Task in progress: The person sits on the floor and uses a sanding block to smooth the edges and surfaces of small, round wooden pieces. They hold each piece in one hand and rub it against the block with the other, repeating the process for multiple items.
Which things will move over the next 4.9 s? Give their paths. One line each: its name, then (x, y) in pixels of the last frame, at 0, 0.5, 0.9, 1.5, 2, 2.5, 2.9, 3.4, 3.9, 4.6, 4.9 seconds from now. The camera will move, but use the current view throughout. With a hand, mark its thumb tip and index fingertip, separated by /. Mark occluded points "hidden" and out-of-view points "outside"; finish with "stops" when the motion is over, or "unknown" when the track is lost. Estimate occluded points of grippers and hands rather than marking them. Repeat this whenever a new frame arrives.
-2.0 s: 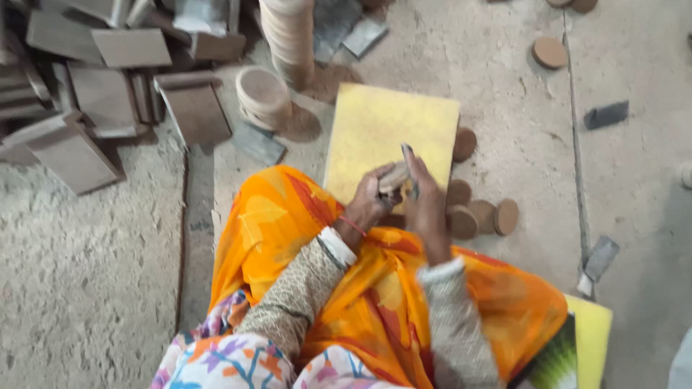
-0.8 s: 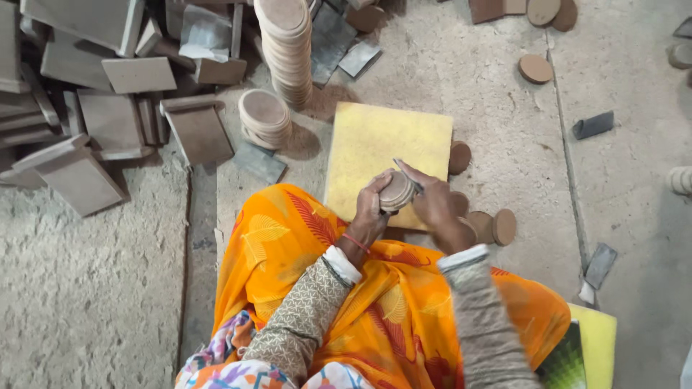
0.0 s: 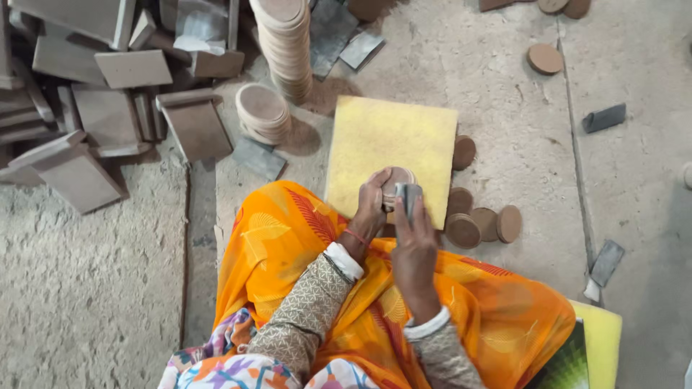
round wooden disc with grooved rim: (397, 185) (395, 187) (388, 187) (391, 180) (413, 184) (399, 180) (386, 183) (385, 183) (387, 182) (394, 179) (389, 182)
gray sandpaper block: (410, 201) (407, 206) (402, 192) (395, 212) (445, 186) (407, 195) (401, 176) (403, 168) (402, 164) (401, 192) (405, 168)
left hand: (387, 166)/(395, 164) (385, 166)/(393, 164) (380, 165)/(390, 162) (382, 163)/(399, 166) (400, 169)/(409, 169) (388, 170)/(404, 176) (382, 163)/(393, 169) (382, 164)/(391, 172) (382, 161)/(391, 169) (380, 171)/(394, 173) (383, 167)/(392, 175)
right hand: (407, 234)/(398, 195) (402, 238)/(394, 200) (410, 221)/(394, 184) (395, 245)/(384, 207) (443, 203)/(447, 163) (401, 224)/(390, 189) (403, 203)/(397, 167) (411, 204)/(398, 164) (410, 200)/(400, 161) (395, 223)/(390, 189) (413, 196)/(403, 156)

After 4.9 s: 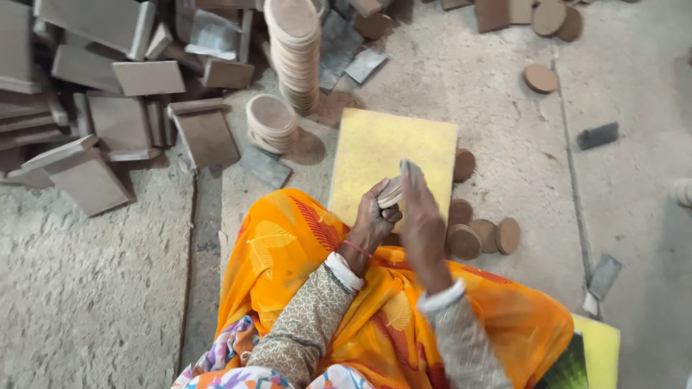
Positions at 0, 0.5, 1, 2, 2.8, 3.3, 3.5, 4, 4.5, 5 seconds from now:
round wooden disc with grooved rim: (391, 192) (400, 197) (396, 196) (399, 196) (416, 195) (410, 187) (409, 201) stops
gray sandpaper block: (409, 177) (415, 182) (415, 189) (416, 182) (441, 194) (412, 209) (429, 186) (431, 188) (427, 188) (429, 195)
left hand: (386, 177)/(394, 185) (388, 179)/(397, 181) (390, 174)/(403, 178) (389, 180)/(400, 182) (403, 183)/(407, 184) (393, 184)/(406, 181) (401, 186)/(411, 184) stops
right hand: (416, 205)/(407, 166) (424, 211)/(413, 175) (423, 212)/(414, 172) (426, 201)/(415, 165) (445, 224)/(448, 186) (408, 233)/(398, 205) (440, 211)/(430, 173) (438, 212)/(429, 171) (434, 213)/(425, 180) (425, 218)/(425, 183)

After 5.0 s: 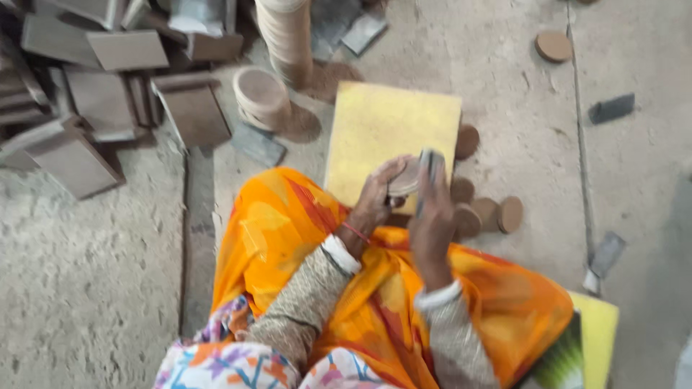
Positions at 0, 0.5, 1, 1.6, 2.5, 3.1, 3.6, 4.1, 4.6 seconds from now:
round wooden disc with grooved rim: (404, 177) (406, 166) (408, 169) (411, 177) (415, 192) (421, 200) (436, 194) (422, 177) (415, 173)
gray sandpaper block: (427, 174) (412, 185) (415, 184) (434, 170) (444, 212) (482, 225) (464, 198) (454, 189) (420, 180)
left hand: (398, 163)/(409, 161) (392, 155)/(405, 150) (395, 155)/(407, 152) (406, 162)/(417, 160) (417, 202)/(417, 178) (413, 201)/(419, 181) (438, 208)/(445, 191) (432, 183)/(435, 168) (423, 176)/(430, 162)
right hand: (423, 198)/(424, 161) (406, 217)/(402, 186) (408, 211)/(404, 178) (426, 194)/(430, 165) (432, 227)/(448, 198) (482, 235)/(494, 200) (463, 200)/(467, 186) (449, 184)/(453, 177) (429, 180)/(422, 169)

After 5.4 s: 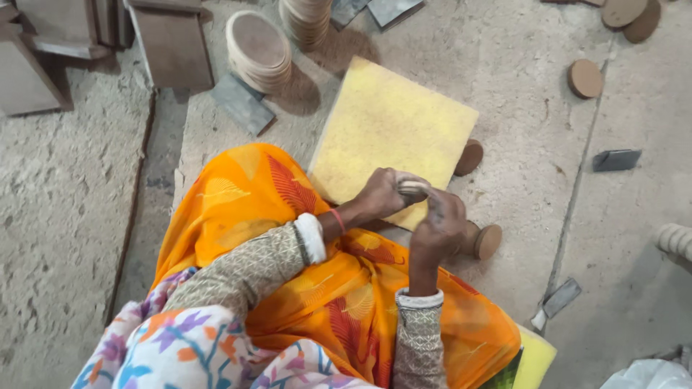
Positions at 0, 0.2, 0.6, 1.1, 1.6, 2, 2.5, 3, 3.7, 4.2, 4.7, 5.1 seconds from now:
round wooden disc with grooved rim: (412, 189) (408, 185) (405, 190) (406, 192) (404, 195) (398, 199) (399, 194) (400, 195) (402, 190) stops
gray sandpaper block: (431, 199) (429, 195) (415, 198) (426, 204) (426, 206) (403, 207) (406, 203) (402, 203) (430, 203) (431, 201) (422, 197) (434, 204)
left hand: (418, 197)/(421, 189) (418, 193)/(423, 181) (418, 197)/(424, 185) (419, 201)/(424, 187) (413, 202)/(418, 190) (407, 206)/(418, 196) (410, 202)/(419, 193) (413, 200)/(422, 188) (406, 201)/(415, 184) (414, 196)/(421, 186) stops
right hand: (429, 197)/(429, 190) (432, 200)/(429, 188) (425, 206)/(424, 189) (428, 205)/(425, 197) (418, 210)/(424, 199) (415, 214)/(412, 202) (420, 213)/(413, 197) (416, 210)/(413, 195) (428, 202)/(430, 193) (432, 199)/(431, 190) (426, 202)/(421, 185) (428, 201)/(428, 187)

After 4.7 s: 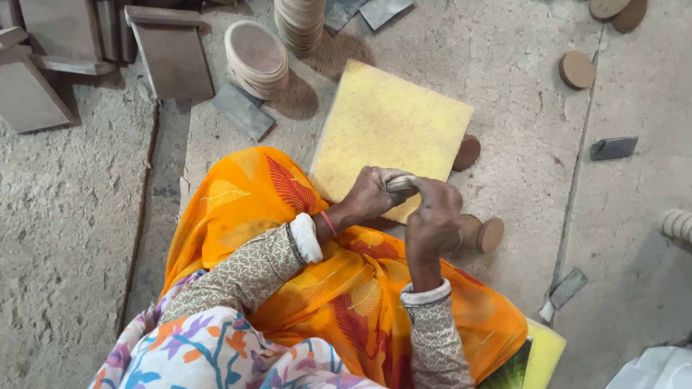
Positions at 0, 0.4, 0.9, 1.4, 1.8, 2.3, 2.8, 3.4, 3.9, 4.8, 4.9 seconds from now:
round wooden disc with grooved rim: (401, 185) (406, 185) (411, 171) (400, 179) (410, 180) (417, 180) (415, 176) (413, 172) (404, 173) (399, 168) (398, 164)
gray sandpaper block: (423, 192) (435, 198) (397, 223) (432, 225) (441, 212) (452, 205) (443, 194) (432, 205) (423, 206) (427, 187) (413, 200)
left hand: (411, 192)/(415, 180) (413, 195)/(418, 181) (416, 176)/(424, 157) (407, 157)/(419, 152) (420, 186)/(422, 164) (423, 196)/(432, 170) (425, 188)/(431, 168) (421, 182)/(425, 161) (412, 181)/(417, 162) (407, 174)/(412, 157) (406, 170)/(410, 152)
right hand: (426, 197)/(421, 180) (428, 195)/(428, 182) (400, 216)/(405, 202) (432, 218)/(439, 200) (434, 205)/(445, 196) (444, 199)/(456, 191) (438, 186)/(445, 180) (431, 192)/(441, 185) (422, 190)/(438, 183) (418, 181)/(424, 172) (415, 185)/(432, 179)

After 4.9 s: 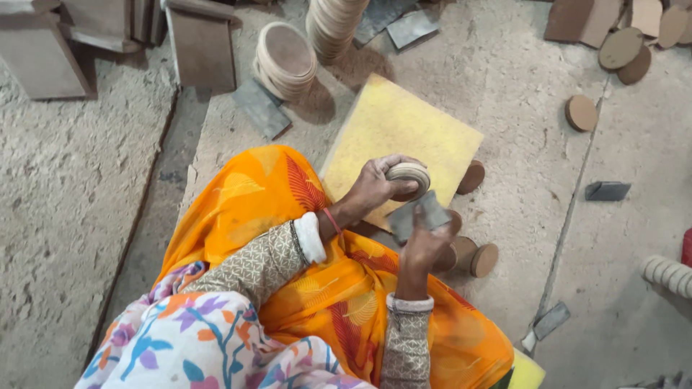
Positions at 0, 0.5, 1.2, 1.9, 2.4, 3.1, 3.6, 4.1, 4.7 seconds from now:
round wooden disc with grooved rim: (408, 180) (408, 179) (420, 182) (423, 186) (410, 184) (411, 187) (407, 184) stops
gray sandpaper block: (417, 217) (432, 207) (457, 235) (453, 221) (441, 208) (426, 223) (428, 218) (440, 209) (425, 220)
left hand: (415, 187)/(421, 170) (418, 188)/(425, 170) (417, 172)/(426, 157) (429, 194)/(435, 175) (419, 189)/(426, 172) (419, 193)/(423, 177) (416, 192)/(421, 175) stops
right hand: (421, 203)/(438, 199) (428, 206)/(438, 199) (455, 226)/(466, 217) (447, 214)/(461, 210) (436, 203)/(444, 196) (425, 204)/(438, 201) stops

